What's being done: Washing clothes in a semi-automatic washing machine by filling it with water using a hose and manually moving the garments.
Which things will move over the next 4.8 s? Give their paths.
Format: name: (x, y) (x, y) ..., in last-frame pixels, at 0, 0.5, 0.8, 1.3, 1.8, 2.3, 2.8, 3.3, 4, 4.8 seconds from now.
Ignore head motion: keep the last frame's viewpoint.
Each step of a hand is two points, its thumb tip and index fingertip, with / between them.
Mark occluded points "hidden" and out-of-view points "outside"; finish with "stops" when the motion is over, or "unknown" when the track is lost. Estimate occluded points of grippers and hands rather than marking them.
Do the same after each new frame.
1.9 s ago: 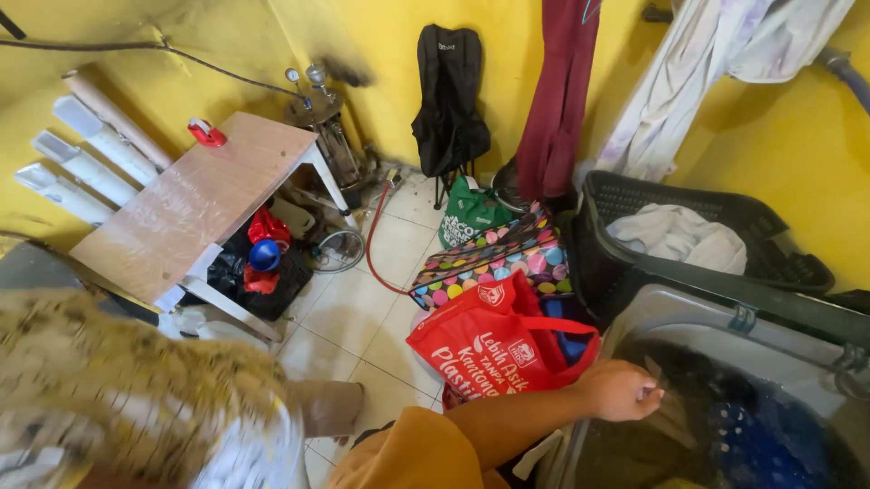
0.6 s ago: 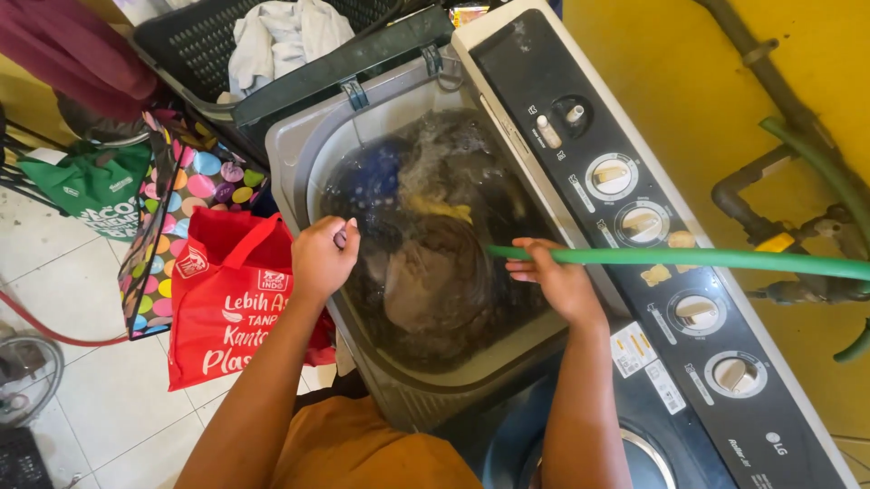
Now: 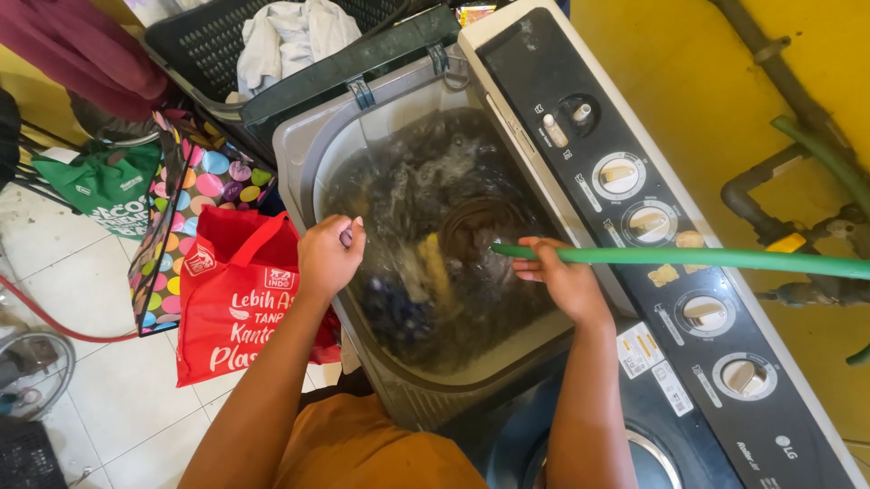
green water hose: (682, 255) (683, 257) (681, 256) (671, 256) (586, 238) (635, 243) (663, 249) (655, 243) (656, 248) (694, 254)
left hand: (357, 224)/(349, 246) (357, 224)/(349, 246) (357, 224)/(348, 246) (356, 225)/(348, 246) (356, 230)/(359, 226) (352, 224)/(349, 242) stops
right hand: (537, 243)/(522, 243) (539, 243)/(522, 244) (538, 243)/(521, 243) (536, 245)/(520, 244) (550, 232)/(534, 231) (539, 238)/(519, 242) (533, 243)/(515, 246) (537, 236)/(521, 239) (535, 241)/(516, 243) (534, 245)/(520, 243)

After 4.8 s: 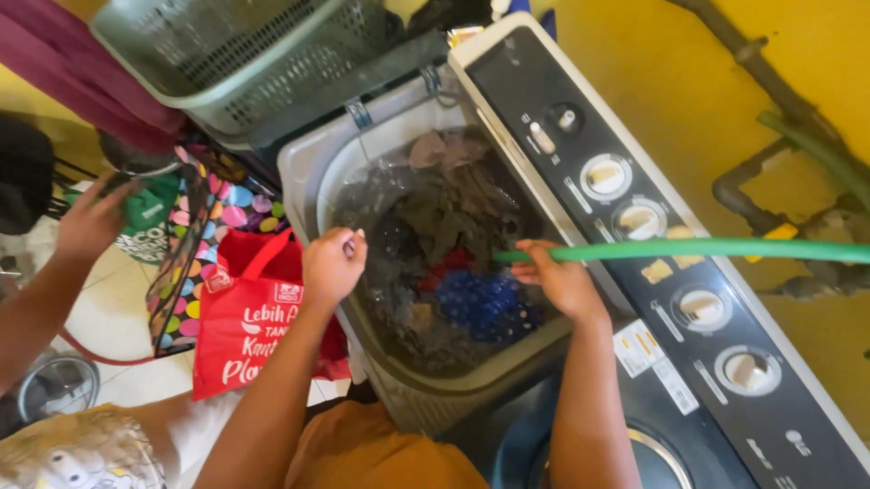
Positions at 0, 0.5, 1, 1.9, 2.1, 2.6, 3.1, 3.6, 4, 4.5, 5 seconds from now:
left hand: (361, 235)/(352, 255) (358, 236)/(350, 256) (359, 236)/(350, 256) (359, 235)/(351, 255) (358, 235)/(350, 254) (355, 235)/(347, 256) (357, 236)/(351, 260) (360, 237)/(351, 262) (410, 220)/(402, 212) outside outside

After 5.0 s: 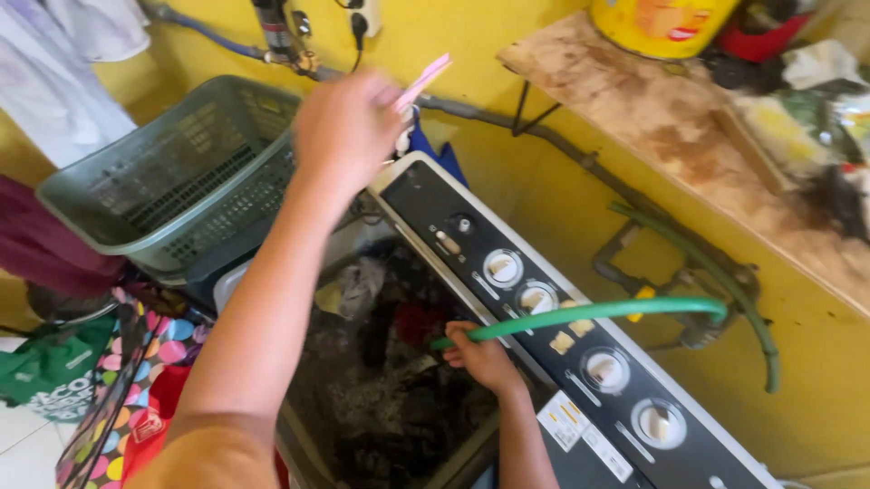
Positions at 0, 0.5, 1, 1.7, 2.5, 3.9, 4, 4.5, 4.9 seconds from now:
green water hose: (585, 312) (585, 324) (591, 329) (574, 321) (552, 322) (541, 329) stops
small pink sachet wrapper: (423, 80) (371, 162) (371, 167) hidden hidden hidden hidden hidden hidden
left hand: (403, 120)/(401, 128) (352, 160)/(355, 163) (302, 320)/(297, 326) (293, 344)/(280, 360) (293, 346)/(277, 366) stops

